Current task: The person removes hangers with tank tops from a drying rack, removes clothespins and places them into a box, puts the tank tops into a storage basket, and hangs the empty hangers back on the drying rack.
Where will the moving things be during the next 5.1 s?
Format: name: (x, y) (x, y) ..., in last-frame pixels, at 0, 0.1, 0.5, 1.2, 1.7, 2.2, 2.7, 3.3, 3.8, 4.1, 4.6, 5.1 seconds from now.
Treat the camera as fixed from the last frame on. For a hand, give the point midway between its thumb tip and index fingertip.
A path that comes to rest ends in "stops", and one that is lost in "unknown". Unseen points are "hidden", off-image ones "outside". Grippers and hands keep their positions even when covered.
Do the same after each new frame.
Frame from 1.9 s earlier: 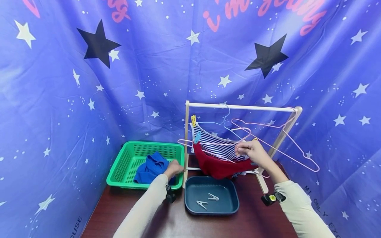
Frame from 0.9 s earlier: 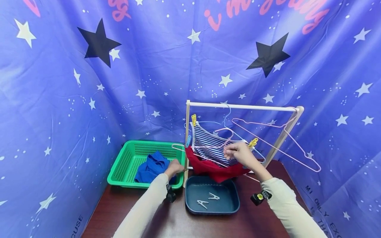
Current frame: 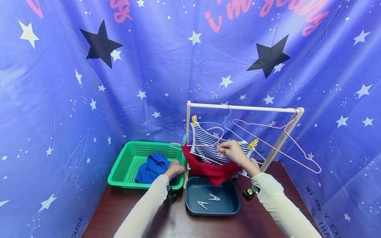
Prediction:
pink wire hanger: (213, 151) (213, 151) (213, 152) (209, 153) (209, 153) (209, 154) (209, 154) stops
blue clothespin: (184, 139) (184, 140) (184, 140) (180, 141) (180, 142) (181, 143) (180, 144) (178, 147) (178, 147) (177, 148) (178, 148) (183, 149)
left hand: (186, 171) (186, 171) (186, 171) (186, 172) (186, 172) (169, 148) (186, 139) (186, 141) (185, 141) (184, 142) (185, 141) (191, 143)
right hand: (224, 150) (224, 150) (223, 150) (219, 151) (218, 152) (219, 153) stops

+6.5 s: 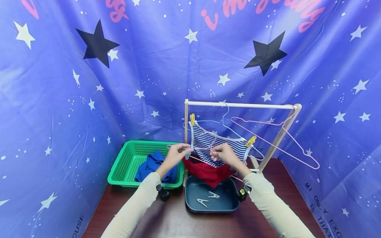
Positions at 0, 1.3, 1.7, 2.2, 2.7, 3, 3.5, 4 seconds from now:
left hand: (196, 148) (209, 175) (211, 182) (211, 187) (212, 188) (212, 189) (210, 193) (206, 196)

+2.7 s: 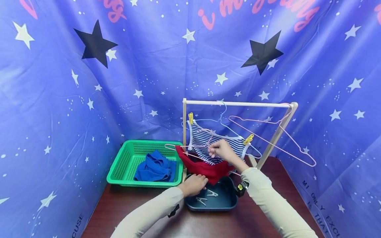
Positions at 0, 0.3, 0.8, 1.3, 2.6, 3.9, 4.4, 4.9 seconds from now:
pink wire hanger: (205, 153) (205, 152) (204, 152) (207, 148) (202, 160) (197, 162) (196, 161) (194, 160)
red tank top: (206, 169) (206, 169) (206, 170) (208, 169) (202, 170) (190, 163) (187, 163) (185, 162)
left hand: (211, 187) (211, 187) (208, 191) (205, 194) (212, 189) (224, 180) (223, 178) (221, 176)
right hand: (215, 151) (214, 151) (213, 150) (215, 146) (208, 154) (200, 158) stops

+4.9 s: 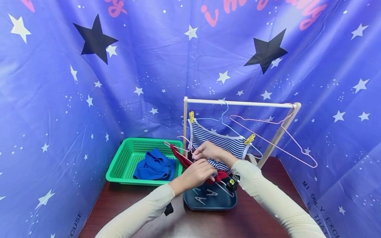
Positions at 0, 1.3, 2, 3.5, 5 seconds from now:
pink wire hanger: (195, 159) (194, 161) (198, 158) (202, 155) (202, 155)
red tank top: (186, 162) (184, 164) (195, 166) (205, 166) (207, 171)
blue clothespin: hidden (213, 178) (213, 181) (221, 182) (216, 194)
left hand: (221, 176) (220, 176) (220, 180) (227, 184) (222, 198)
right hand: (198, 159) (199, 161) (205, 155) (209, 151) (209, 152)

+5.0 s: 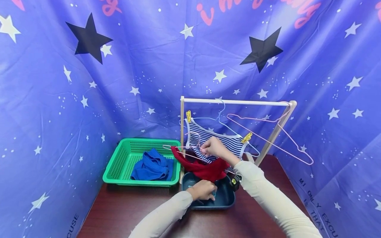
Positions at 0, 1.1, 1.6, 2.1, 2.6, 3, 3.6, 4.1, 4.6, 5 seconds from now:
left hand: (220, 197) (213, 197) (214, 197) (215, 198) (215, 197) (214, 198) (215, 199) (214, 191) (206, 171) (193, 157)

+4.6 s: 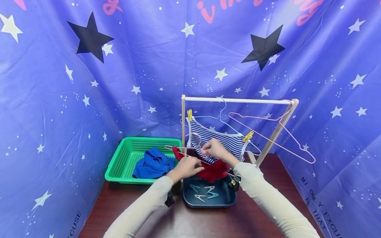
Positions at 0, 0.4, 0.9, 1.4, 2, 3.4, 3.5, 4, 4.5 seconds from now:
red tank top: (210, 171) (206, 171) (205, 171) (205, 171) (205, 171) (204, 170) (203, 170) (202, 169) (202, 167)
left hand: (207, 169) (195, 156) (183, 145) (181, 149) (181, 153) (173, 152) (172, 152) (170, 151) (168, 152)

